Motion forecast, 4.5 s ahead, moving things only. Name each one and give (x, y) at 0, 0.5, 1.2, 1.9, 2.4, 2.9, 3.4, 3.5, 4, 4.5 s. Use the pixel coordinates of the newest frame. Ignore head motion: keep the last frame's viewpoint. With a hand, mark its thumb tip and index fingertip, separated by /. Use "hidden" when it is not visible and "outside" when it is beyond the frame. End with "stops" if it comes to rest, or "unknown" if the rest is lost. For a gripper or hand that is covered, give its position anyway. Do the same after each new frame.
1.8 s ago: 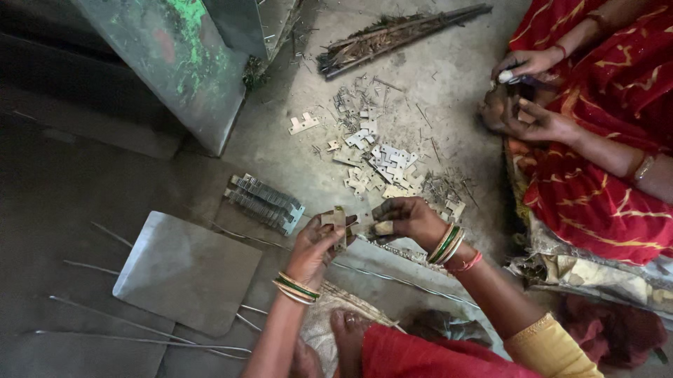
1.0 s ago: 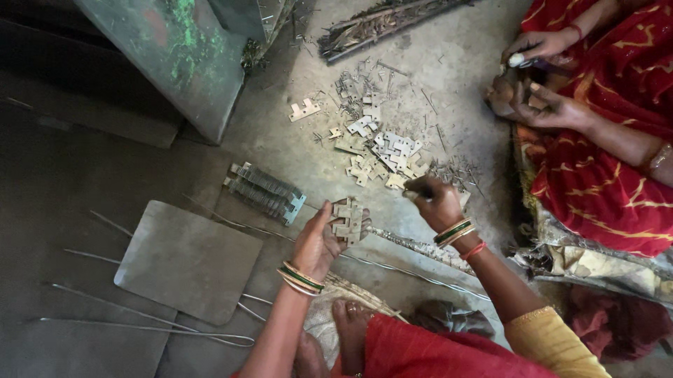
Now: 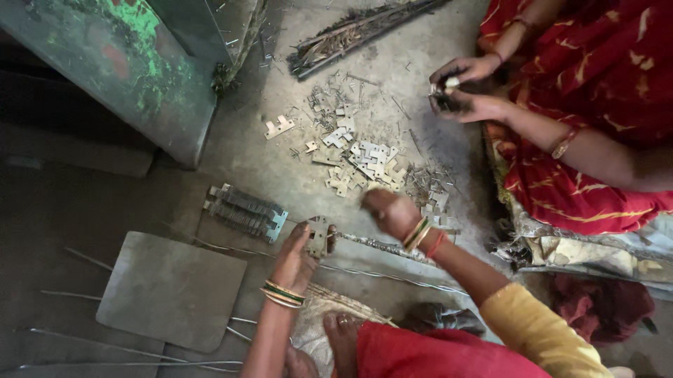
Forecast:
stack of metal hinge plates: (318, 236) (323, 231) (339, 216) (329, 225) (332, 222) (332, 224) (328, 224) stops
metal hinge plate: hidden hidden hidden (374, 160) (366, 202) hidden hidden hidden hidden hidden
metal hinge plate: hidden hidden hidden hidden hidden hidden (370, 144) (378, 150) (357, 188) (347, 229)
left hand: (309, 226)/(317, 220) (306, 223)/(319, 207) (332, 206)/(331, 189) (331, 225)/(321, 202) (334, 220)/(332, 205) (310, 212)/(333, 206) (299, 210)/(332, 206) (300, 212)/(331, 206) (315, 218)/(325, 207) (323, 222)/(325, 210)
right hand: (370, 210)/(361, 203) (384, 166)/(369, 155) (381, 184)/(373, 169) (389, 172)/(386, 163) (374, 196)/(369, 190) (390, 176)/(380, 169) (391, 156)/(382, 142) (397, 149)/(389, 140) (375, 204)/(368, 196) (365, 232)/(357, 220)

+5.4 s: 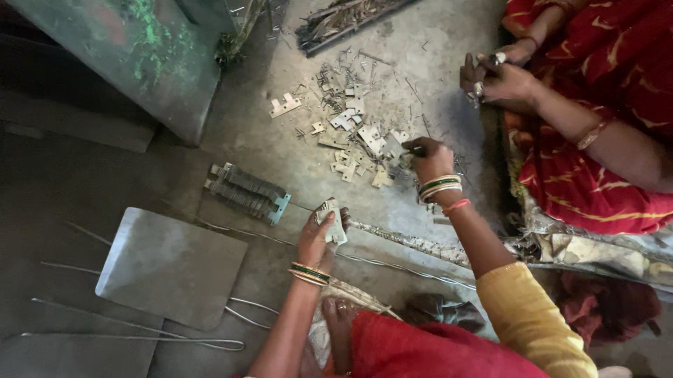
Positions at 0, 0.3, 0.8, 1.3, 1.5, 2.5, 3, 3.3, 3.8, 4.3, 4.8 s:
metal hinge plate: (394, 146) (386, 169) hidden hidden hidden hidden hidden hidden hidden hidden hidden
metal hinge plate: hidden hidden hidden hidden hidden (394, 170) (357, 210) hidden hidden hidden hidden
left hand: (333, 215)/(333, 204) (343, 219)/(337, 202) (339, 219)/(333, 204) (339, 222)/(333, 209) (341, 225)/(336, 211) (321, 204)/(351, 205) (323, 202)/(352, 203) (331, 205)/(351, 199) (343, 225)/(346, 195) (345, 230)/(340, 199) (346, 234)/(334, 204)
right hand: (412, 156)/(406, 143) (400, 177)/(398, 166) (391, 192)/(399, 186) (387, 185)/(404, 172) (397, 183)/(402, 163) (401, 180)/(407, 162) (383, 187)/(385, 183) (409, 174)/(413, 151) (412, 162)/(416, 147) (409, 165)/(421, 147) (434, 165)/(433, 150)

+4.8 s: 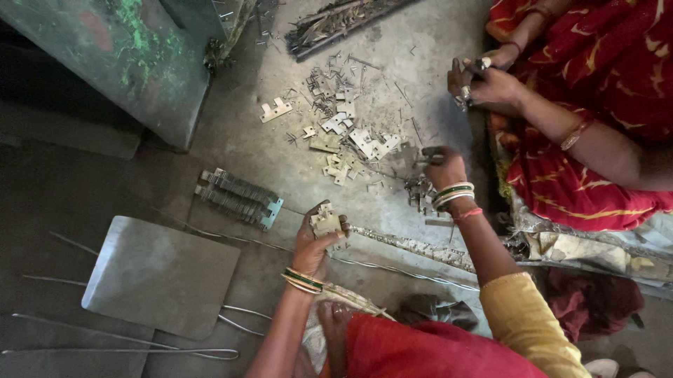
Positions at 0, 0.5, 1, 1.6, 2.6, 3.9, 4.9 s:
stack of metal hinge plates: (328, 225) (339, 203) (325, 211) (332, 239) (331, 253) (330, 254) (330, 231)
metal hinge plate: (406, 160) (368, 190) hidden hidden hidden hidden hidden
left hand: (341, 234)/(328, 205) (356, 201)/(337, 181) (325, 205)/(320, 185) (328, 224)/(333, 212) (330, 241)/(332, 230) (334, 244)/(333, 233) (296, 217)/(333, 210)
right hand: (427, 164)/(426, 149) (384, 198)/(383, 187) (419, 175)/(423, 163) (406, 160)/(395, 141) (409, 163)/(406, 140) (397, 191)/(391, 189) (353, 230)/(352, 225)

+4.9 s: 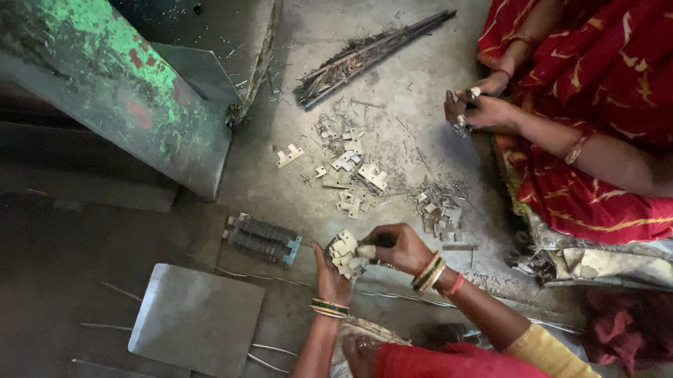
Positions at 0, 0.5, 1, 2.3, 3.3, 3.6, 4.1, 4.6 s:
stack of metal hinge plates: (346, 255) (337, 267) (342, 266) (344, 266) (347, 262) (343, 270) stops
metal hinge plate: hidden hidden hidden hidden (378, 204) (379, 209) (380, 214) (417, 200)
left hand: (313, 245)/(347, 235) (311, 256)/(335, 251) (322, 254)/(342, 251) (315, 247)/(345, 245) (353, 259)/(346, 245) (349, 263)/(343, 252) (346, 261)/(345, 252) (339, 258)/(343, 253)
right hand: (365, 252)/(365, 248) (365, 205)/(366, 184) (379, 213)/(375, 212) (395, 206)/(383, 195) (402, 214)/(398, 200) (393, 211)/(385, 195) (389, 221)/(392, 211) (418, 205)/(424, 198)

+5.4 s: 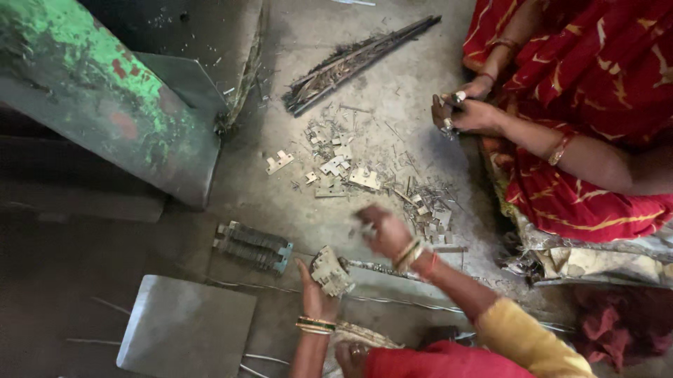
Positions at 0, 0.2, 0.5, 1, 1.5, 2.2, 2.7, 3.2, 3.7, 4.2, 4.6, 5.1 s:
stack of metal hinge plates: (331, 272) (329, 275) (332, 275) (335, 277) (346, 283) (354, 315) (344, 315) (339, 241) (334, 225) (336, 228) (335, 230) (355, 226)
metal hinge plate: (365, 178) (365, 178) (361, 171) (395, 188) (360, 266) hidden hidden hidden hidden hidden hidden hidden
metal hinge plate: hidden hidden hidden hidden hidden hidden hidden hidden hidden (349, 141) (377, 140) (374, 179)
left hand: (296, 262)/(329, 250) (297, 264)/(328, 256) (304, 264)/(330, 258) (341, 266)/(335, 254) (327, 263)/(346, 261) (355, 300)/(355, 290) (345, 298)/(343, 289) (334, 224)/(333, 217) (337, 216)/(331, 207) (331, 215)/(330, 205) (337, 219)/(334, 210) (359, 214)/(356, 206)
right hand: (362, 233)/(353, 215) (379, 182)/(376, 171) (372, 181)/(369, 164) (396, 185)/(391, 179) (375, 261)/(365, 255) (450, 278)/(447, 264) (458, 302)/(454, 286) (491, 201)/(483, 191) (344, 139)/(357, 133) (354, 149)/(364, 140) (388, 146)/(384, 140) (385, 187)/(382, 179)

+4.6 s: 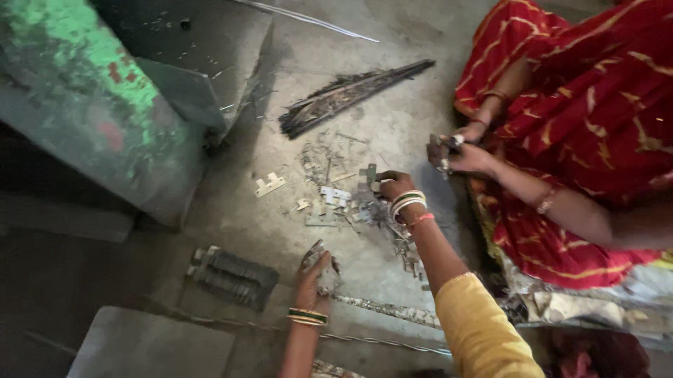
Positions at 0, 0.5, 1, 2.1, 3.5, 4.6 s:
stack of metal hinge plates: (322, 268) (343, 265) (334, 269) (323, 267) (315, 272) (302, 263)
metal hinge plate: (369, 178) (367, 220) hidden hidden hidden hidden
metal hinge plate: (335, 195) (335, 195) (335, 195) (351, 248) hidden hidden
left hand: (325, 256)/(322, 247) (348, 253)/(345, 244) (316, 244)/(333, 253) (324, 255)/(323, 248) (310, 250)/(311, 248) (302, 251)/(302, 244)
right hand: (379, 185)/(375, 179) (378, 229)/(376, 221) (365, 223)/(356, 210) (357, 244)/(354, 233) (381, 218)/(379, 210) (349, 233)/(347, 221)

